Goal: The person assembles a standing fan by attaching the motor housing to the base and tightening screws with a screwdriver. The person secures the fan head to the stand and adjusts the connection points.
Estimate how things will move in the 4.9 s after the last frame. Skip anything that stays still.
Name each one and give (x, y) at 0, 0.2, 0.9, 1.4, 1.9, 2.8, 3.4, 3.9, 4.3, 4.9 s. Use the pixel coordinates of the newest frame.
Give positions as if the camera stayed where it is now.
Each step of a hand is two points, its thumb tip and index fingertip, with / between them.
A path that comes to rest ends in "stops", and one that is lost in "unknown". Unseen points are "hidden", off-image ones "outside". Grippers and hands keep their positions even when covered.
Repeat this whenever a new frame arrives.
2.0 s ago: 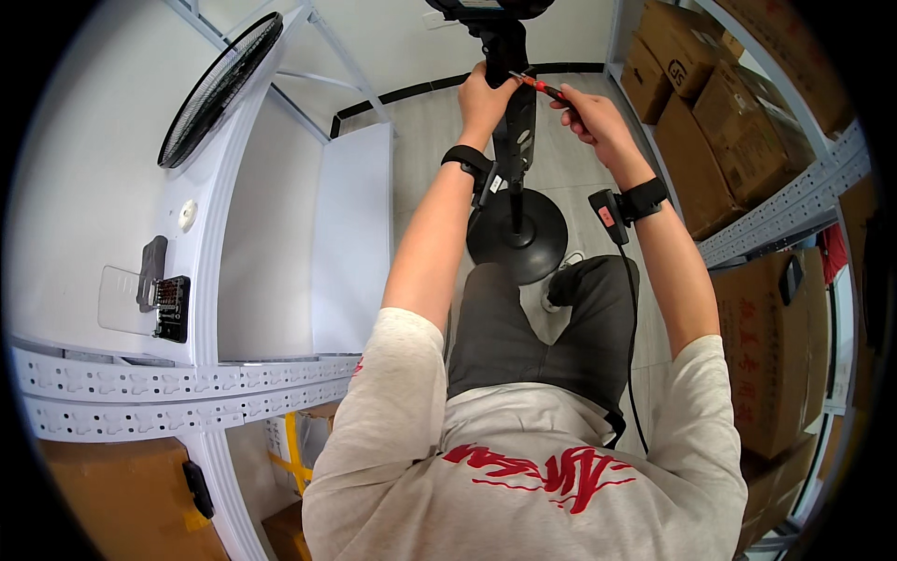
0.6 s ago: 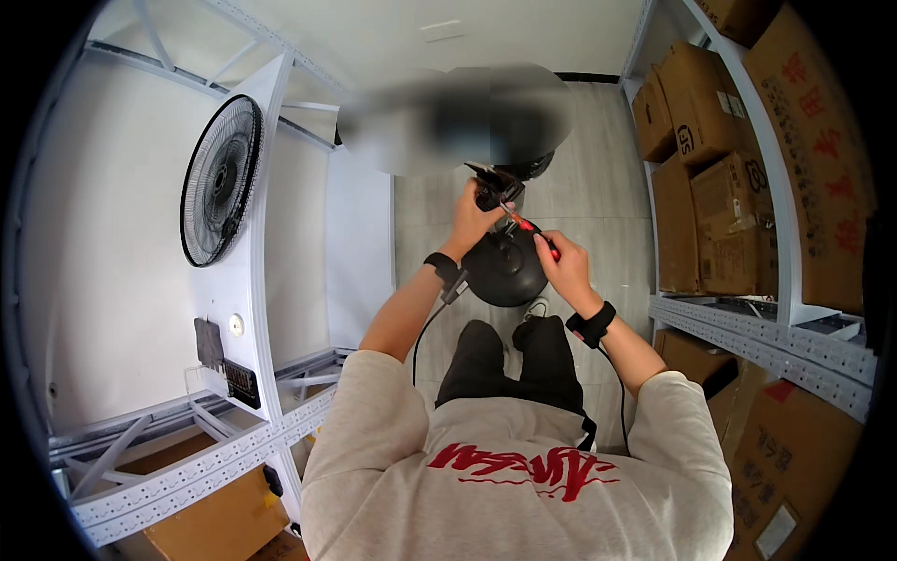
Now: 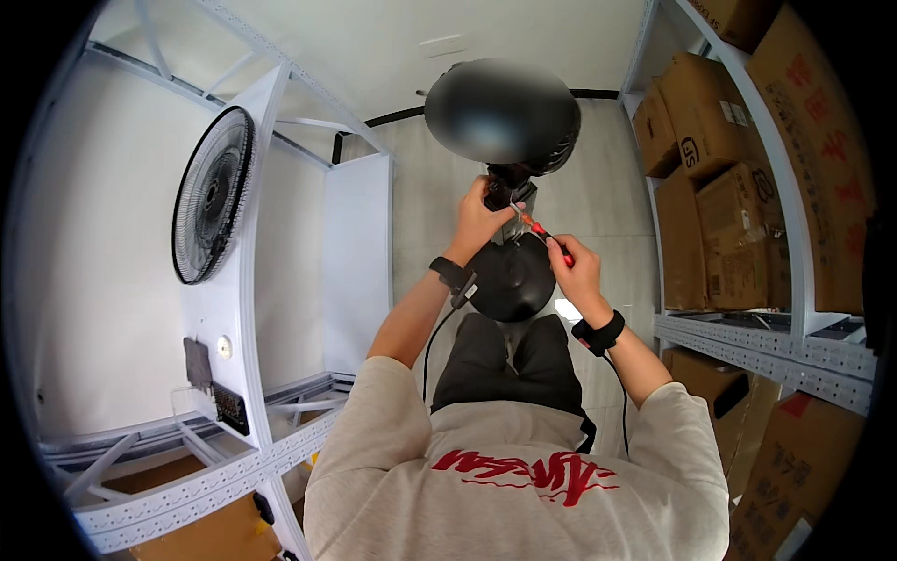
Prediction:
red and black screwdriver: (542, 233) (546, 230) (509, 195) (518, 187) (511, 201) (518, 203) (535, 204) (516, 205) (516, 199) (528, 215)
left hand: (521, 206)/(500, 183) (530, 201)/(510, 173) (491, 171)/(466, 154) (496, 164)/(467, 147) (486, 172)/(461, 150) (494, 176)/(473, 154) (507, 185)/(485, 162) (492, 176)/(469, 153) (489, 177)/(469, 155) (486, 189)/(462, 168)
right hand: (549, 242)/(552, 242) (552, 240)/(555, 241) (514, 202)/(519, 206) (522, 194)/(528, 191) (521, 202)/(529, 193) (523, 209)/(535, 210) (542, 209)/(550, 208) (521, 211)/(536, 202) (525, 209)/(536, 203) (535, 225)/(545, 218)

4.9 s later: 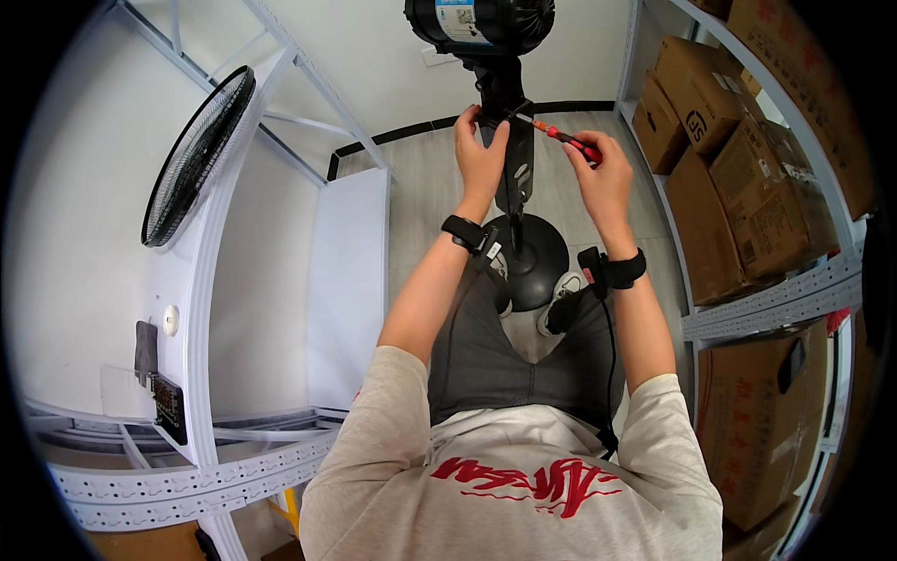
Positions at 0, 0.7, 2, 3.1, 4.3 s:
red and black screwdriver: (561, 136) (552, 130) (552, 130) (554, 131) (578, 127)
left hand: (506, 125)/(477, 106) (517, 107)/(485, 94) (515, 108)/(486, 95) (516, 108)/(488, 94) (467, 127)/(467, 117)
right hand: (570, 146)/(580, 138) (557, 139)/(569, 132) (563, 135)/(571, 125) (563, 141)/(569, 132) (589, 136)/(594, 130)

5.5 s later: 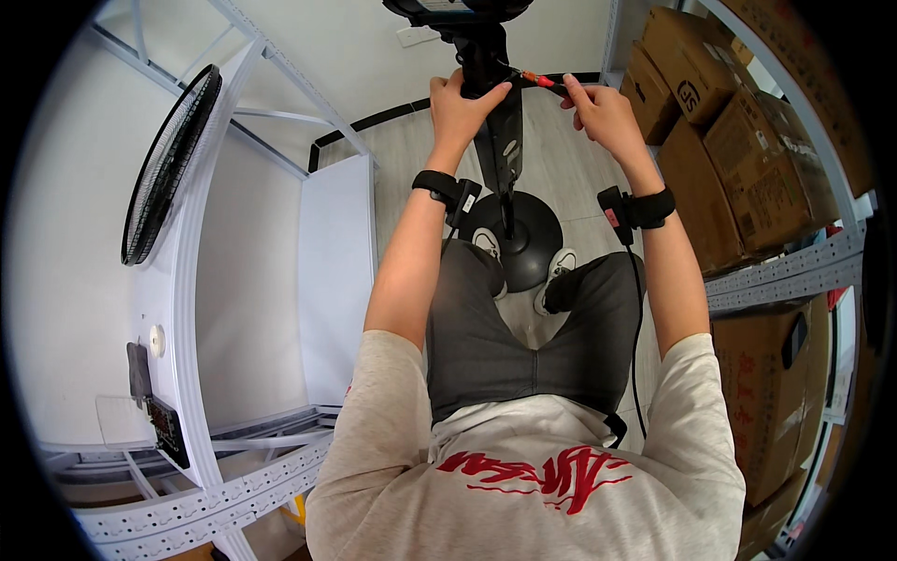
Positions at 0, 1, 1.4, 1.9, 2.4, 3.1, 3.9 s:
right hand: (562, 86)/(568, 99) (560, 96)/(572, 117) (571, 88)/(579, 90) (575, 88)/(574, 100) (570, 95)/(583, 98) (565, 105)/(573, 106) (561, 92)/(574, 99)

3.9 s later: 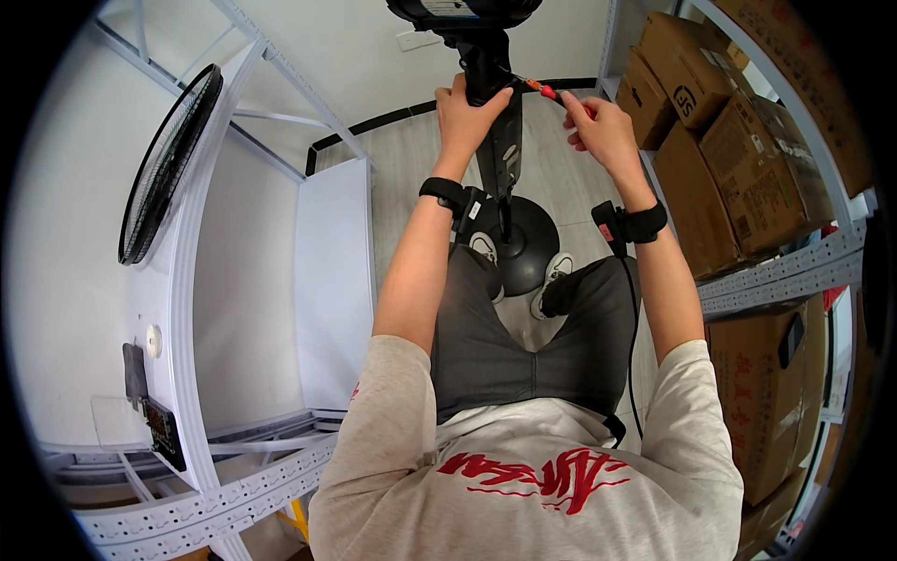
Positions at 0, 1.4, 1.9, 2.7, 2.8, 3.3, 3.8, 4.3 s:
red and black screwdriver: (555, 95) (566, 96) (557, 100) (579, 114) (577, 131) (547, 195) (541, 162) (532, 159)
left hand: (510, 95)/(472, 80) (513, 95)/(474, 80) (512, 95)/(473, 80) (483, 115)/(463, 117) (476, 126)/(486, 134) (480, 166)/(498, 167) (475, 168)/(479, 160) (493, 144)/(475, 118)
right hand: (562, 97)/(574, 104) (563, 105)/(579, 106) (561, 105)/(575, 109) (581, 128)/(597, 123) (579, 148)/(592, 142) (551, 205)/(563, 199) (547, 173)/(558, 169) (545, 168)/(550, 163)

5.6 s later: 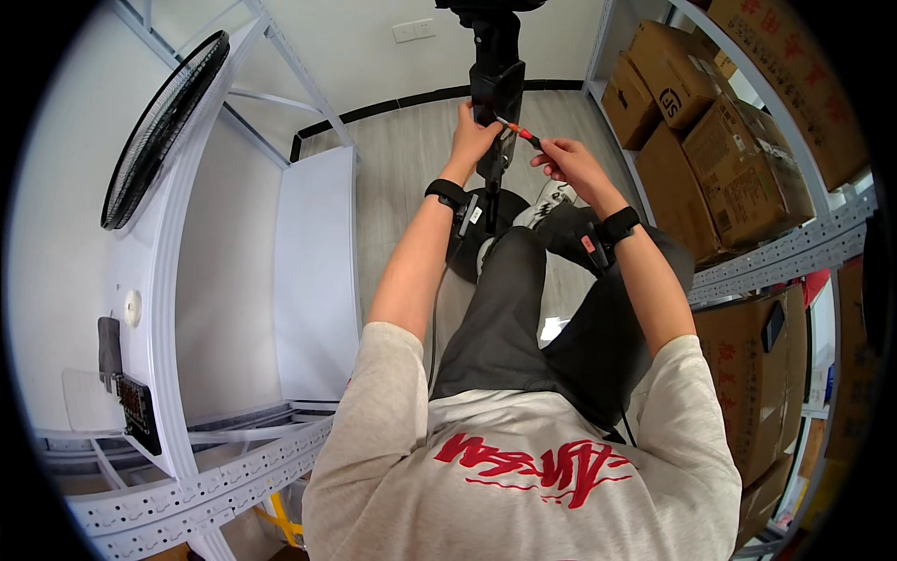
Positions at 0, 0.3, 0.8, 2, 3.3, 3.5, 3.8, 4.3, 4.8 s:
right hand: (544, 141)/(537, 149) (542, 140)/(535, 151) (547, 135)/(557, 162) (561, 144)/(551, 167) (549, 155)/(555, 173) (554, 147)/(563, 152) (551, 153)/(553, 169) (551, 153)/(554, 159) (553, 151)/(550, 159)

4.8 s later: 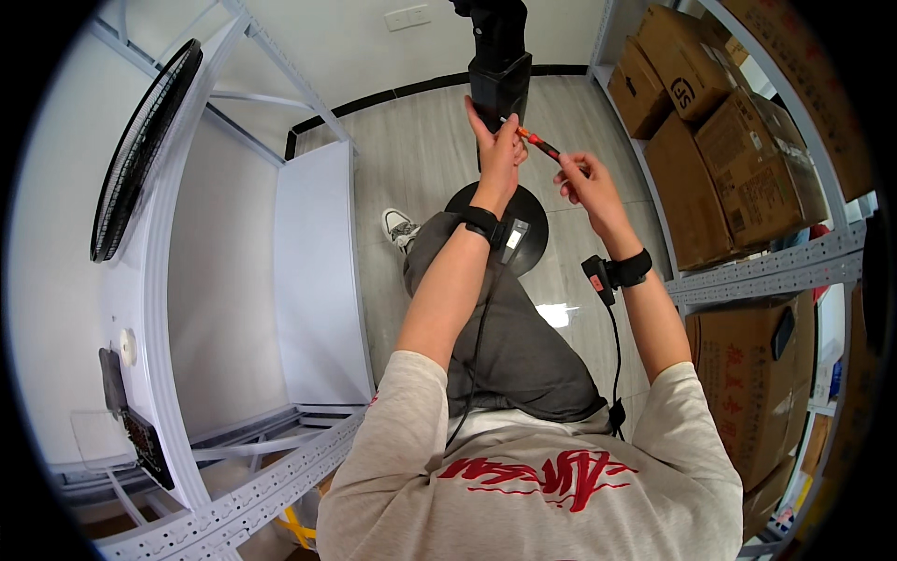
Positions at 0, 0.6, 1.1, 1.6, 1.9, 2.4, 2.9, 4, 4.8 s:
red and black screwdriver: (544, 146) (540, 151) (538, 152) (552, 153) (561, 164) (573, 158) (583, 131) (566, 116) (565, 115)
left hand: (515, 120)/(471, 100) (514, 125)/(470, 100) (504, 119)/(470, 101) (473, 112)/(468, 100) (489, 111)/(469, 98) (508, 126)/(468, 100) stops
right hand: (562, 155)/(558, 162) (552, 156)/(549, 163) (542, 158)/(545, 167) (556, 164)/(567, 163) (565, 173)/(577, 172) (579, 167)/(589, 164) (587, 140)/(591, 144) (571, 121)/(574, 122) (570, 121)/(574, 123)

